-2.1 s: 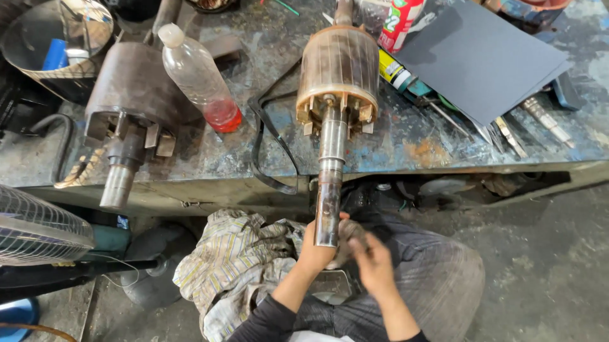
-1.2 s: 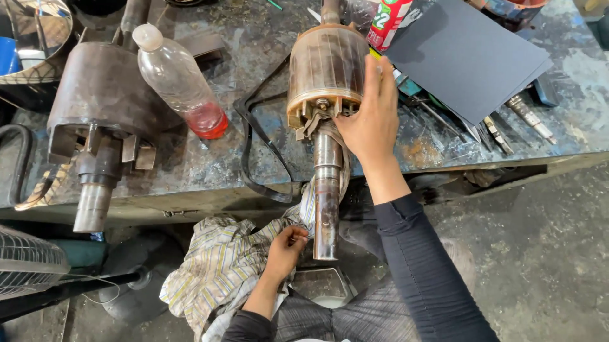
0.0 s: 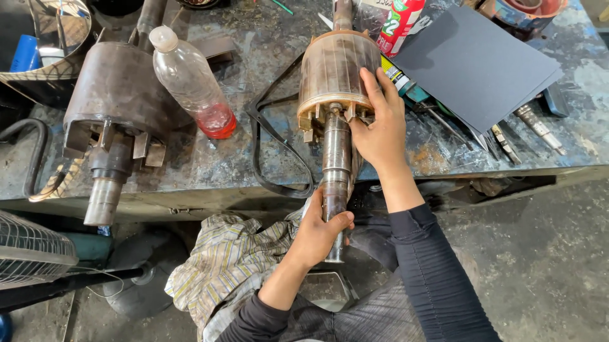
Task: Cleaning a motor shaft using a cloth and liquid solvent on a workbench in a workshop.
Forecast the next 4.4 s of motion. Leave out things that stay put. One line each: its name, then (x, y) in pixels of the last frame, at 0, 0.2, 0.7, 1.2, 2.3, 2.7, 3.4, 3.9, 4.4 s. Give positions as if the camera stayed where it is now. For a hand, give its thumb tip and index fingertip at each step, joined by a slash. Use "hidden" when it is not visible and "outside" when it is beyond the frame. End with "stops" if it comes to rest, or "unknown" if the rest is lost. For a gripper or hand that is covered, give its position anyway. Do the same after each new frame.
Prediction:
right hand: (353, 115)/(363, 72) (340, 108)/(369, 68) (351, 110)/(366, 68) (349, 121)/(388, 100) (339, 132)/(386, 107) (354, 134)/(385, 112) (345, 131)/(390, 114) (355, 135)/(384, 119) (358, 169)/(377, 151)

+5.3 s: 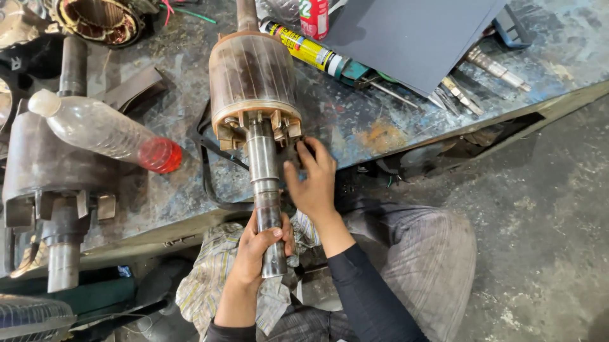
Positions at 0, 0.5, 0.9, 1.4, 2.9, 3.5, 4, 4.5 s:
copper-rimmed motor rotor with steel shaft: (257, 116) (242, 119) (235, 121) (236, 119) (247, 121) (241, 121) (234, 126) (248, 120)
stained striped cloth: (225, 266) (216, 271) (211, 275) (202, 273) (219, 276) (233, 267) (235, 269) (246, 259)
left hand: (283, 230)/(282, 197) (270, 235)/(274, 193) (252, 238)/(265, 197) (259, 236)/(258, 204) (286, 223)/(256, 186) (283, 224)/(272, 192) (278, 226)/(270, 199) (287, 222)/(277, 197)
right hand: (288, 162)/(296, 145) (283, 149)/(292, 146) (283, 156)/(290, 147) (289, 140)/(292, 133) (261, 183)/(276, 165) (265, 174)/(263, 152) (259, 178)/(258, 159) (281, 169)/(284, 170)

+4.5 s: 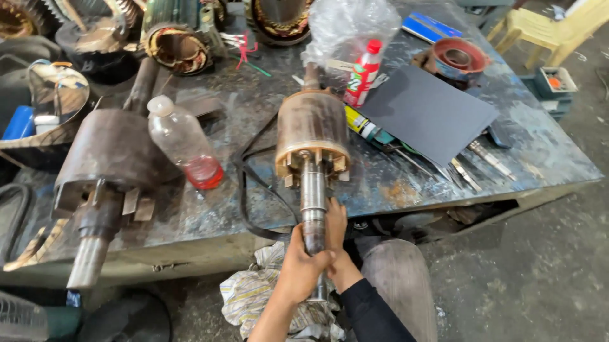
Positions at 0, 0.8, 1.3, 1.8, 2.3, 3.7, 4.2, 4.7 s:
copper-rimmed motor rotor with steel shaft: (312, 158) (321, 155) (325, 155) (326, 152) (317, 157) stops
stained striped cloth: (262, 290) (315, 294) (324, 284) (280, 283) (266, 286) (292, 273) (292, 272) (291, 277)
left hand: (332, 252)/(320, 229) (335, 248)/(319, 230) (336, 250)/(325, 232) (356, 240)/(335, 211) (359, 247)/(321, 194) (285, 178)/(282, 186) (296, 173)/(293, 172) (284, 179)/(289, 175)
right hand: (312, 208)/(314, 209) (307, 210)/(310, 191) (302, 216)/(302, 211) (339, 204)/(313, 189) (319, 219)/(323, 196) (313, 246)/(313, 236) (318, 245)/(318, 239) (311, 246)/(310, 241)

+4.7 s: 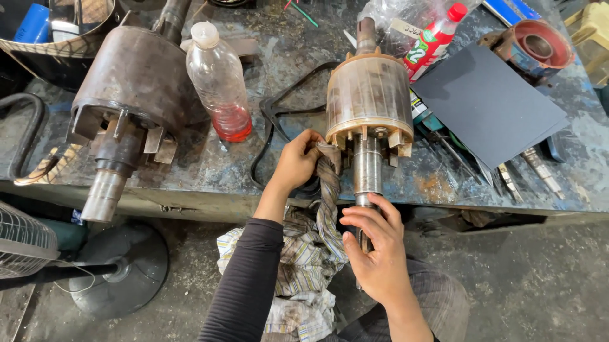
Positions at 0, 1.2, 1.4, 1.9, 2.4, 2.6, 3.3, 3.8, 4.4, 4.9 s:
copper-rimmed motor rotor with steel shaft: (368, 133) (390, 136) (390, 137) (398, 135) stops
stained striped cloth: (304, 252) (320, 264) (317, 262) (318, 249) (320, 247) (318, 251) (320, 253) (337, 262) stops
left hand: (315, 148)/(321, 146) (331, 170)/(339, 174) (348, 189)/(342, 176) (353, 154)/(341, 135) (347, 153)/(339, 149) (354, 153)/(334, 147) (323, 130)/(317, 131) (361, 153)/(361, 151) (370, 134)/(357, 148) (377, 136)/(357, 148)
right hand: (343, 231)/(339, 225) (362, 230)/(353, 228) stops

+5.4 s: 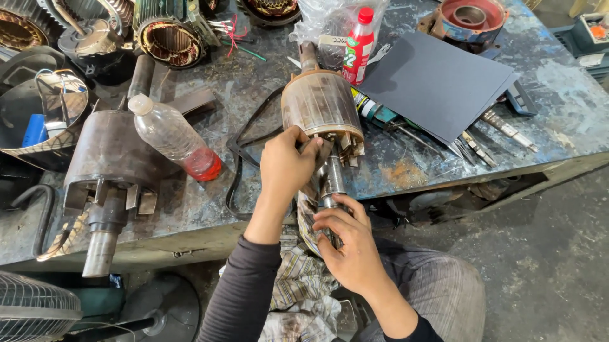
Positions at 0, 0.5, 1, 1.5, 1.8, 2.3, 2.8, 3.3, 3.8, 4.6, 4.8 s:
stained striped cloth: (297, 268) (297, 270) (290, 259) (289, 260) (298, 281) (263, 271) (268, 272) (301, 284) (277, 276) (261, 269) (262, 270)
left hand: (317, 140)/(298, 153) (322, 165)/(307, 173) (325, 151)/(298, 151) (300, 157)/(284, 165) (301, 230)/(302, 234) (339, 293)/(338, 289) (353, 236)/(356, 232) (356, 200)/(351, 200) (352, 258)/(365, 260) (343, 279)/(347, 279) (343, 281)/(348, 282)
right hand: (320, 234)/(314, 233) (320, 233)/(314, 233) (320, 233)/(315, 232) (316, 230)/(314, 233) (318, 232)/(312, 215) (349, 295)/(335, 267) (415, 265)/(397, 263) (420, 262)/(401, 257) (439, 213)/(454, 198) (328, 195)/(323, 180) (320, 177)/(320, 168)

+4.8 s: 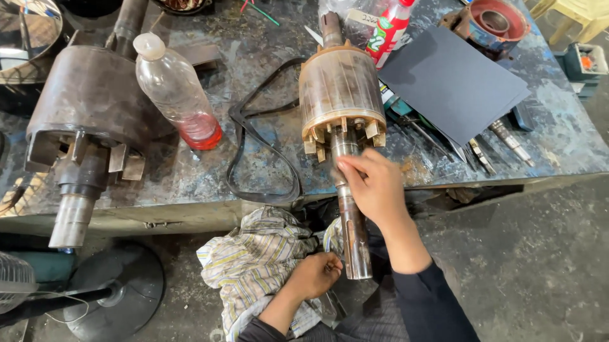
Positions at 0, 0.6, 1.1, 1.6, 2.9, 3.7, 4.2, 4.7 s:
left hand: (336, 271)/(340, 272) (321, 244)/(328, 247) (326, 256)/(328, 250) (347, 185)/(345, 166) (347, 213)/(334, 173) (322, 160)/(354, 156) (384, 174)/(357, 138) (396, 225)/(376, 197)
right hand: (341, 165)/(339, 155) (392, 244)/(384, 229) (363, 278)/(361, 254) (342, 271)/(336, 271) (336, 276)/(332, 277) (338, 283)/(334, 282) stops

